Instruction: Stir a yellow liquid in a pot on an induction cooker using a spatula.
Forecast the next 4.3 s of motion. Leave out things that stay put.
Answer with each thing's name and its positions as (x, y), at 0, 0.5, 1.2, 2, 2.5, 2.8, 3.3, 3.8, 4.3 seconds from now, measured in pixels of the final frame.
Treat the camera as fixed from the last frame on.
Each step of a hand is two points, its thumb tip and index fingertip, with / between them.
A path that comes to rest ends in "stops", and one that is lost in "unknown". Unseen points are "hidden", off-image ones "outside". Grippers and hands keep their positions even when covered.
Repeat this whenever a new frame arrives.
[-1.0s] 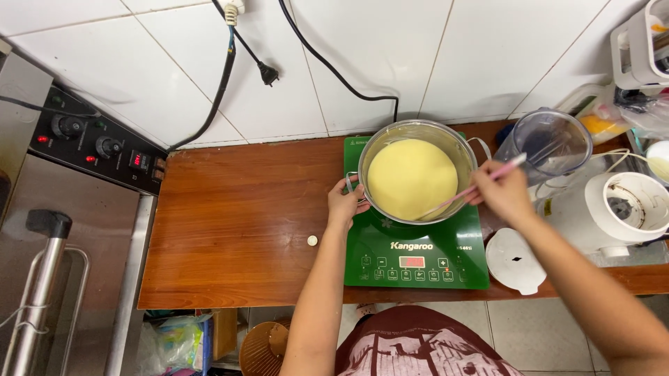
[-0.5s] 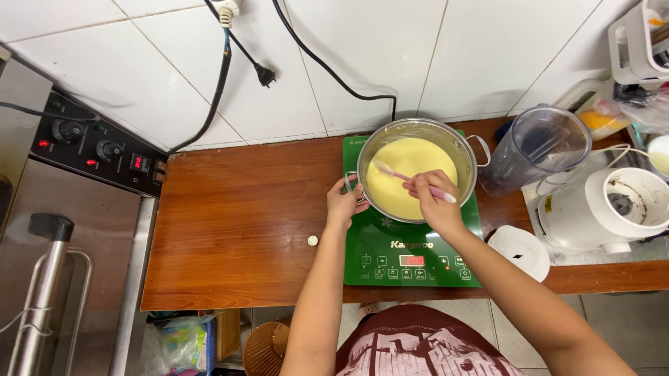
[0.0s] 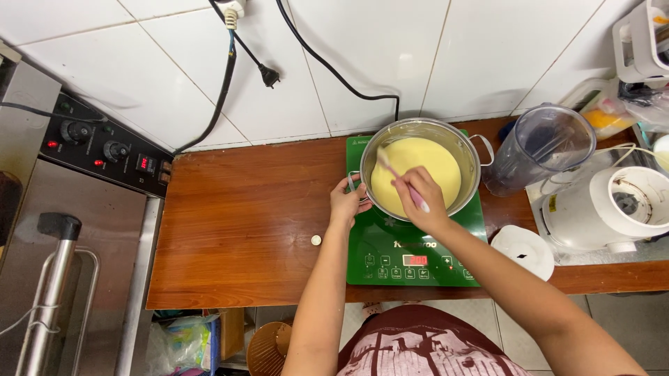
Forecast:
pink-handled spatula: (402, 181) (465, 136) (464, 200) (438, 185) (414, 191) (435, 202) (437, 189) (433, 192) (421, 196)
right hand: (397, 179)/(398, 185) (463, 124)/(470, 135) (463, 204)/(460, 202) (435, 192)/(438, 195) (412, 200)/(409, 196) (431, 210)/(432, 208) (431, 198)/(433, 196) (427, 199)/(427, 197) (420, 206)/(420, 203)

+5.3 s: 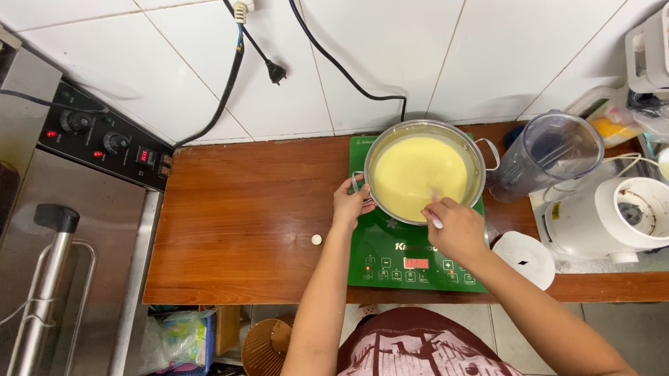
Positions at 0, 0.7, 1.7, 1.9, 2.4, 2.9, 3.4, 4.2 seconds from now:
pink-handled spatula: (434, 206) (414, 202) (420, 198) (436, 204) (434, 206) (435, 205) (428, 213) (496, 132)
right hand: (427, 212)/(430, 212) (413, 210)/(410, 207) (417, 206)/(415, 202) (427, 209)/(430, 210) (426, 213)/(428, 213) (427, 211)/(430, 212) (418, 221)/(422, 220) (501, 126)/(501, 127)

